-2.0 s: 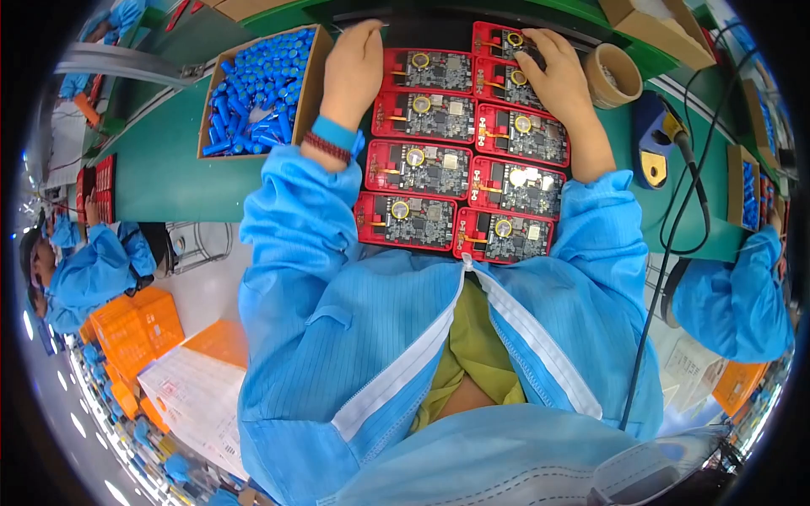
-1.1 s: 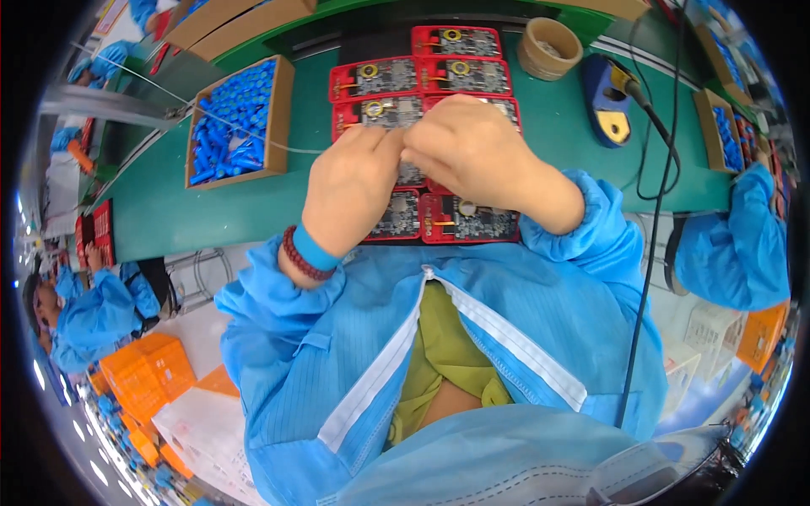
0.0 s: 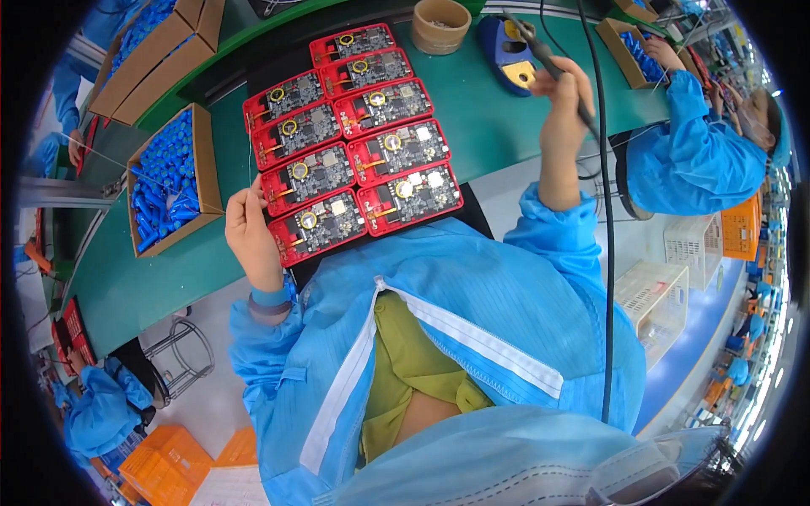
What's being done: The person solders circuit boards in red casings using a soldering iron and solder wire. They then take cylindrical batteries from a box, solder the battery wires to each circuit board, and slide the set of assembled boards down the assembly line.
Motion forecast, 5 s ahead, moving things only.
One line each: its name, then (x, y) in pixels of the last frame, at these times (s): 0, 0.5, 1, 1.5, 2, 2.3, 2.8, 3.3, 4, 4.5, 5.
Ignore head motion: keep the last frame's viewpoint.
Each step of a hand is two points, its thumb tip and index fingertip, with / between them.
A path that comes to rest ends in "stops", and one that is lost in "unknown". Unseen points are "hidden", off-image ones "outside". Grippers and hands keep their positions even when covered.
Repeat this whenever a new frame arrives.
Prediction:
black soldering iron: (557, 73) (528, 89) (502, 219) (491, 208) (488, 207) (489, 209) (496, 202) (491, 204) (476, 159) stops
thin silver solder wire: (228, 211) (226, 237) (275, 234) (276, 232) (276, 226) (277, 224) (277, 220) (284, 214) (268, 155) (271, 154) (278, 148)
left hand: (253, 194)/(261, 203) (256, 218)/(258, 210) (331, 240)/(328, 234) (331, 239)/(329, 233) (332, 233)/(329, 229) (336, 235)/(333, 229) (337, 228)/(334, 224) (340, 226)/(337, 220) (325, 167)/(321, 167) (326, 161)/(323, 161) (333, 160)/(330, 161)
right hand: (564, 74)/(554, 59) (531, 92)/(513, 71) (480, 234)/(481, 213) (464, 219)/(464, 202) (461, 220)/(461, 200) (464, 220)/(462, 203) (475, 215)/(472, 196) (465, 216)/(462, 198) (454, 162)/(454, 151) (445, 158)/(446, 148) (448, 162)/(447, 151)

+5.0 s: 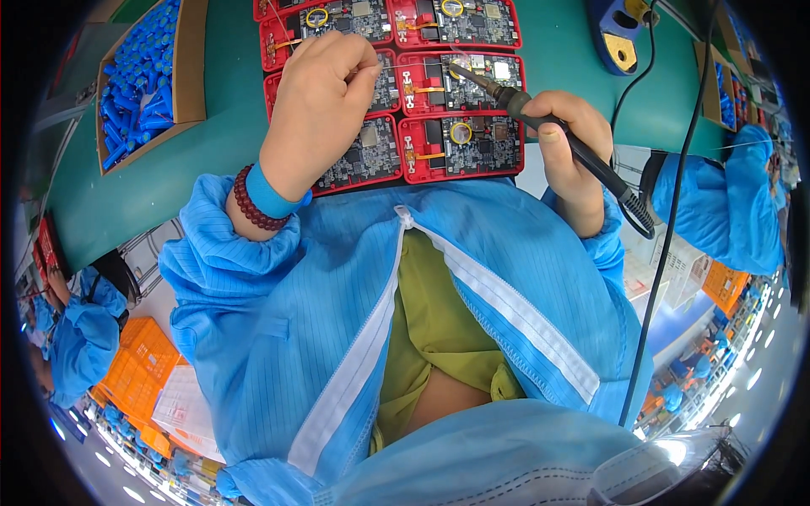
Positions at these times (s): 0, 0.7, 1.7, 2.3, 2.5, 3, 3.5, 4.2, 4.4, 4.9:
black soldering iron: (548, 123) (558, 56) (548, 50) outside outside outside outside outside outside outside
thin silver solder wire: (294, 40) outside outside outside outside outside outside outside stops
left hand: (371, 69)/(365, 69) (369, 6)/(363, 6) (379, 5)/(372, 5) outside outside outside outside outside outside outside
right hand: (532, 127)/(532, 109) (543, 46)/(537, 36) (529, 39)/(526, 31) outside outside outside outside outside outside outside

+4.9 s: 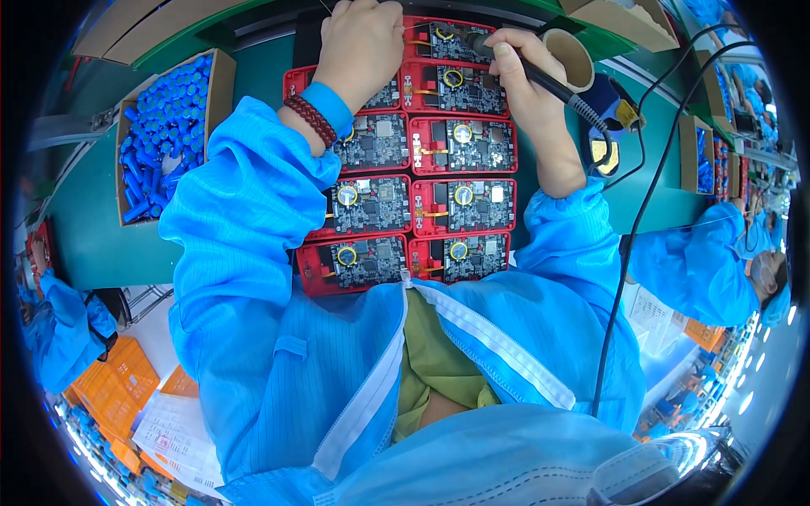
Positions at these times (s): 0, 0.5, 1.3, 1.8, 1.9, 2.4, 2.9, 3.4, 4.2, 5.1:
black soldering iron: (524, 67) (526, 71) (527, 71) (526, 78) (507, 89) (436, 86) (428, 84) (423, 83) (453, 151) (428, 150)
thin silver solder wire: (330, 13) (337, 10) (301, 26) (276, 40) (244, 81) (233, 96) (234, 92) (236, 85) (230, 141) (248, 133)
left hand: (398, 23)/(394, 24) (405, 25)/(403, 27) (411, 19)/(407, 23) (333, 52)/(335, 47) (310, 79)/(310, 72) (291, 90)/(292, 84) (295, 86)/(294, 85) (297, 80)/(296, 78) (293, 143)/(291, 135) (304, 143)/(301, 136)
right hand: (494, 48)/(491, 42) (495, 52)/(492, 46) (493, 51)/(492, 44) (514, 71)/(505, 59) (494, 81)/(481, 68) (395, 80)/(391, 72) (388, 79)/(387, 70) (385, 79)/(384, 73) (439, 153)/(432, 135) (403, 151)/(401, 137)

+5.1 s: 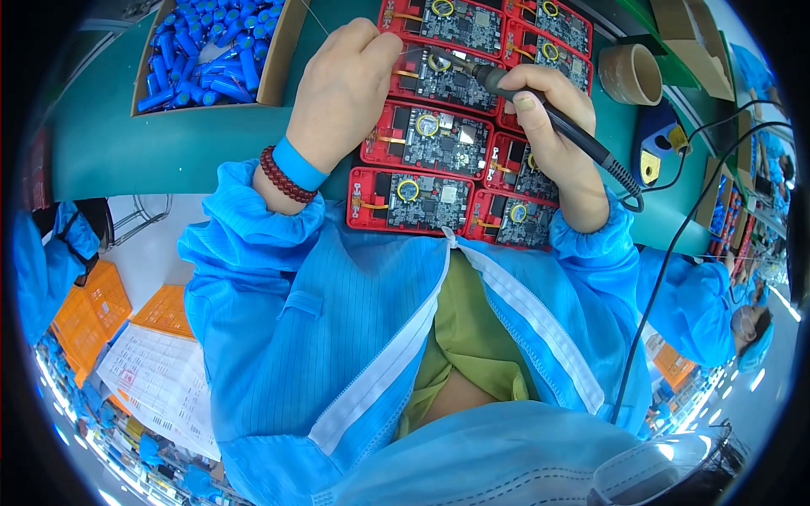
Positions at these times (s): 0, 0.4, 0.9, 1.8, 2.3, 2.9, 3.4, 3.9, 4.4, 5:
black soldering iron: (535, 105) (538, 106) (565, 127) (521, 175) (520, 175) (544, 220) (494, 250) (491, 243) stops
thin silver solder wire: (327, 33) (330, 30) (319, 36) (316, 80) (321, 75) (298, 93) (301, 134) (308, 131) (321, 125) (317, 118)
left hand: (386, 62)/(389, 52) (394, 58)/(394, 51) (383, 61)/(386, 50) (376, 123)/(381, 115) (379, 124)/(384, 116) (362, 140)/(366, 132) (360, 186)/(366, 180) stops
right hand: (512, 97)/(508, 83) (517, 97)/(511, 83) (558, 127)/(552, 108) (501, 178)/(500, 157) (500, 179)/(499, 158) (541, 235)/(537, 204) (477, 266)/(481, 240) (472, 256)/(475, 229) (466, 261)/(469, 234) (470, 254)/(470, 228)

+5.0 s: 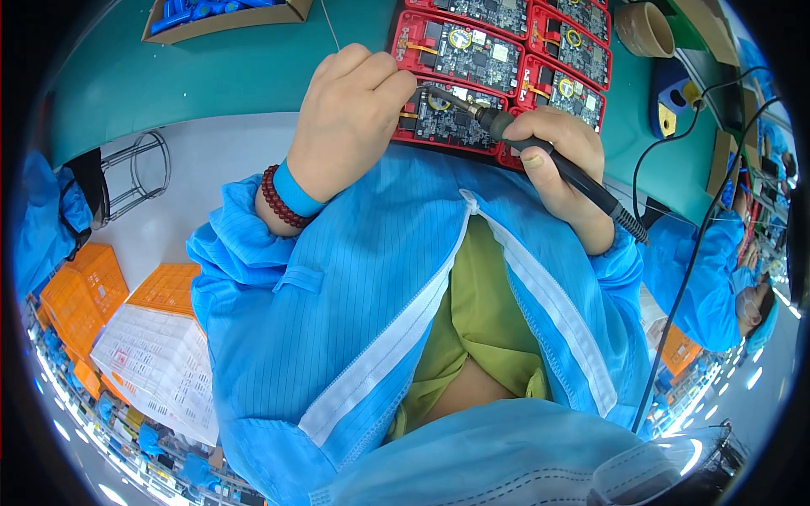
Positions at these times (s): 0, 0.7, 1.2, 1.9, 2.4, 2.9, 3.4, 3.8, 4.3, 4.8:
black soldering iron: (534, 147) (563, 134) (653, 133) (639, 127) (635, 116) (596, 129) (620, 135) (585, 142) (588, 147) (648, 129)
thin silver solder wire: (338, 48) (323, 34) outside stops
blue cylindrical battery: hidden hidden hidden hidden (427, 62) (540, 147) hidden hidden hidden hidden
left hand: (393, 97)/(402, 89) (389, 76)/(395, 65) outside outside (406, 15)/(431, 32) (536, 102)/(539, 113) (535, 122)/(533, 119) (530, 118)/(541, 115) (540, 124)/(555, 117) (459, 31)/(471, 27)
right hand: (516, 157)/(514, 132) (552, 155)/(545, 129) (674, 168)/(644, 104) (656, 156)/(621, 99) (620, 133)/(605, 104) (562, 117)/(586, 96) (575, 126)/(599, 103) (553, 128)/(577, 108) (562, 142)/(580, 116) (622, 139)/(637, 121)

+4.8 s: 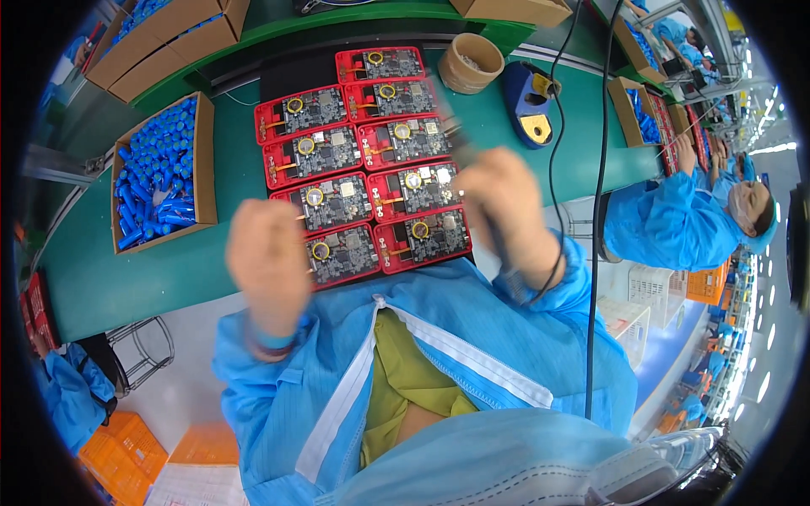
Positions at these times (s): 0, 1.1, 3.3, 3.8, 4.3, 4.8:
black soldering iron: (475, 180) (419, 259) (429, 236) (459, 226) (460, 208) (463, 218)
left hand: (289, 218)/(291, 214) (294, 252)/(291, 254) (294, 249)/(291, 248) (308, 248)/(315, 233) (188, 216)/(181, 210) (187, 202)/(186, 200)
right hand: (461, 203)/(453, 186) (409, 285)/(403, 261) (433, 260)/(418, 236) (461, 243)/(445, 221) (470, 219)/(445, 196) (465, 227)/(443, 209)

